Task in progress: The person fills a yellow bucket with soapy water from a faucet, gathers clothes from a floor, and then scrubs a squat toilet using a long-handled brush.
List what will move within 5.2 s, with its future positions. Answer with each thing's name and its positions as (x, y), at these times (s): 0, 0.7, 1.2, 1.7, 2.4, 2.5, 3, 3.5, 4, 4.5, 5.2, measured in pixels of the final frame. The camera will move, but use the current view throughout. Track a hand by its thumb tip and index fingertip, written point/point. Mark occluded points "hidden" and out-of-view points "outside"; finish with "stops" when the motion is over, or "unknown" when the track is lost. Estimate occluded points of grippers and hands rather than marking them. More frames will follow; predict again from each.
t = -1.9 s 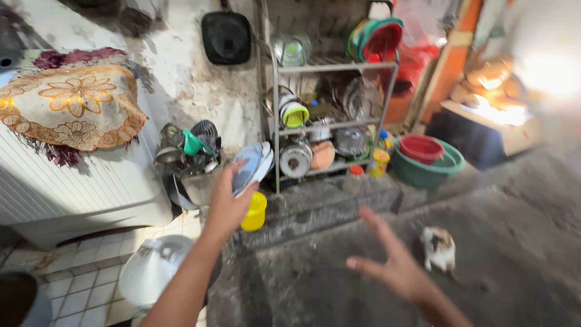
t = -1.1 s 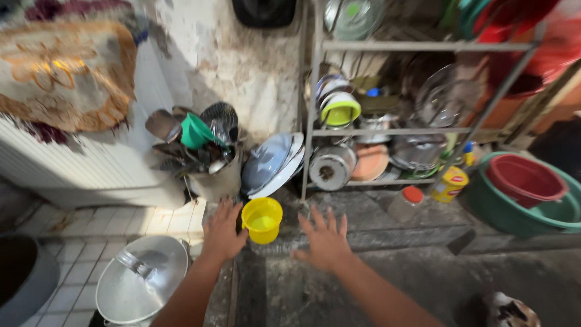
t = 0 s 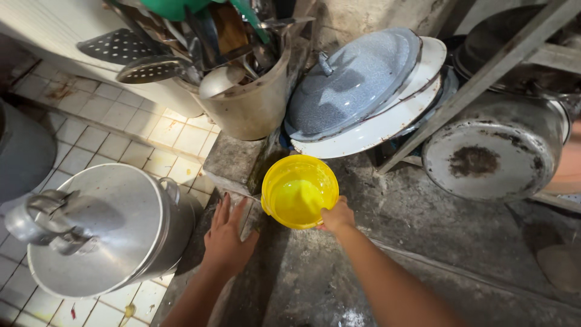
yellow plastic bucket: (300, 192) (57, 272) hidden hidden hidden hidden hidden hidden hidden hidden hidden
left hand: (255, 234)/(245, 196) outside unknown
right hand: (323, 210)/(333, 201) (148, 257)/(146, 213) unknown

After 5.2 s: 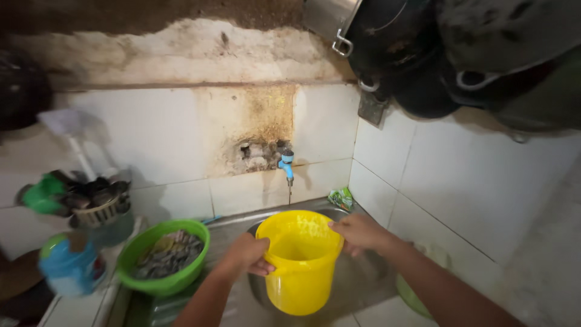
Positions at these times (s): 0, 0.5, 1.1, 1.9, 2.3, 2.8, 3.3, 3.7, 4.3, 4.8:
yellow plastic bucket: (300, 260) (285, 221) (282, 204) (293, 211) (292, 210) (290, 215) (289, 214) stops
left hand: (266, 241)/(268, 253) (264, 214)/(268, 221) (262, 201)/(262, 208) (269, 209)/(271, 217) (268, 208)/(270, 216) (267, 211)/(268, 220) stops
right hand: (331, 225)/(337, 236) (280, 163)/(294, 153) (278, 164)/(286, 159) (284, 166)/(279, 158) stops

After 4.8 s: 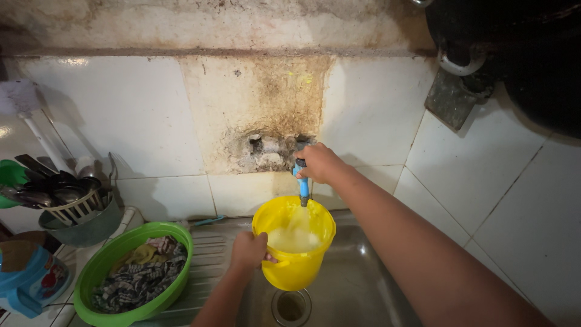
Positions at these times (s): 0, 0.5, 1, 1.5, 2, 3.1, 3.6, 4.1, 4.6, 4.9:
yellow plastic bucket: (293, 241) (294, 240) (294, 239) (294, 240) (295, 239) (284, 239) (280, 233) (282, 236) (287, 236) (287, 238)
left hand: (263, 235)/(268, 247) (264, 234)/(271, 246) (265, 234)/(272, 244) (264, 236)/(271, 247) (265, 232)/(272, 242) (258, 233)/(263, 241) (253, 227)/(260, 234) (255, 229)/(261, 238) stops
right hand: (299, 178)/(296, 159) (299, 177)/(297, 161) (299, 178)/(299, 163) (299, 178)/(303, 166) stops

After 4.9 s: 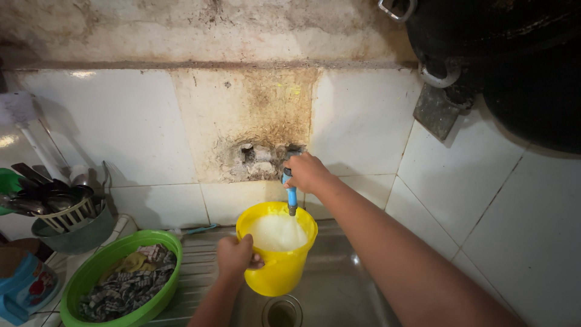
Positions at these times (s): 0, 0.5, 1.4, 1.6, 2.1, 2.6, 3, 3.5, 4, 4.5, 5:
yellow plastic bucket: (277, 247) (282, 248) (284, 248) (284, 248) (282, 250) (288, 261) (296, 286) outside hidden hidden hidden
left hand: (249, 237)/(253, 247) (254, 236)/(259, 246) (255, 237)/(261, 247) (255, 237)/(261, 246) (255, 240)/(262, 250) (257, 252)/(265, 259) (257, 275)/(263, 282) (254, 313)/outside outside unknown
right hand: (287, 188)/(292, 176) (287, 187)/(292, 177) (287, 187)/(292, 177) (287, 188)/(292, 178) (281, 173)/(288, 175) (316, 217)/(320, 229) (334, 258)/(337, 262) outside unknown

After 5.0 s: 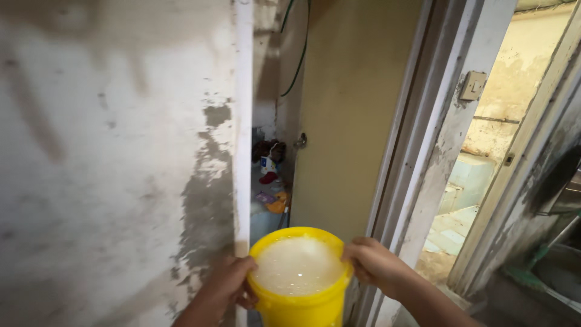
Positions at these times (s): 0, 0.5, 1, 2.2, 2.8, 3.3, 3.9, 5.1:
yellow plastic bucket: (300, 277) (332, 228) (317, 202) (244, 171) (240, 167) (247, 175) (251, 182) (250, 180)
orange cloth: (278, 203) (278, 203) (278, 203) (278, 203) (278, 203) (278, 203) (278, 203) (274, 187)
left hand: (255, 262)/(264, 275) (300, 212)/(303, 222) (294, 191)/(297, 197) (230, 161)/(233, 166) (226, 162)/(227, 165) (237, 169)/(238, 171) (241, 174)/(241, 176) (273, 169)/(273, 167)
right hand: (345, 254)/(348, 257) (366, 218)/(368, 220) (340, 188)/(339, 189) (261, 164)/(259, 164) (255, 160)/(254, 161) (259, 171)/(260, 172) (262, 180)/(263, 180) (276, 168)/(275, 171)

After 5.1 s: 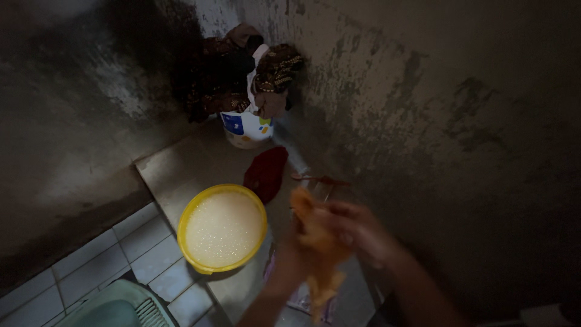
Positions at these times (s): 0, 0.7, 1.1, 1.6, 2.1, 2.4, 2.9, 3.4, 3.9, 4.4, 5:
orange cloth: (320, 247) (252, 154) (224, 142) (194, 162) (189, 184) (188, 189) (185, 193) (197, 181) (192, 177) (186, 166) (116, 103)
purple plastic packet: (290, 286) (290, 286) (291, 233) (285, 194) (184, 122) (161, 125) (148, 130) (172, 113) (169, 118) (160, 105) (123, 50)
dark red cloth: (266, 173) (266, 173) (266, 173) (266, 173) (266, 173) (266, 173) (266, 173) (266, 173) (266, 173) (204, 100) (157, 63)
left hand: (331, 242)/(316, 208) (250, 155)/(227, 128) (220, 146)/(209, 125) (180, 150)/(124, 136) (135, 124)/(169, 121) (159, 137)/(152, 129) (146, 142)/(145, 137) (159, 121)/(162, 124) (165, 124)/(160, 123) (155, 113)/(149, 119) (131, 70)/(135, 74)
right hand: (329, 215)/(322, 215) (314, 256)/(316, 249) (299, 214)/(301, 210) (295, 186)/(297, 184) (197, 129)/(191, 129) (207, 141)/(203, 139) (258, 188)/(255, 184) (184, 122)/(182, 121) (255, 169)/(252, 160) (220, 86)/(219, 76) (153, 88)/(131, 73)

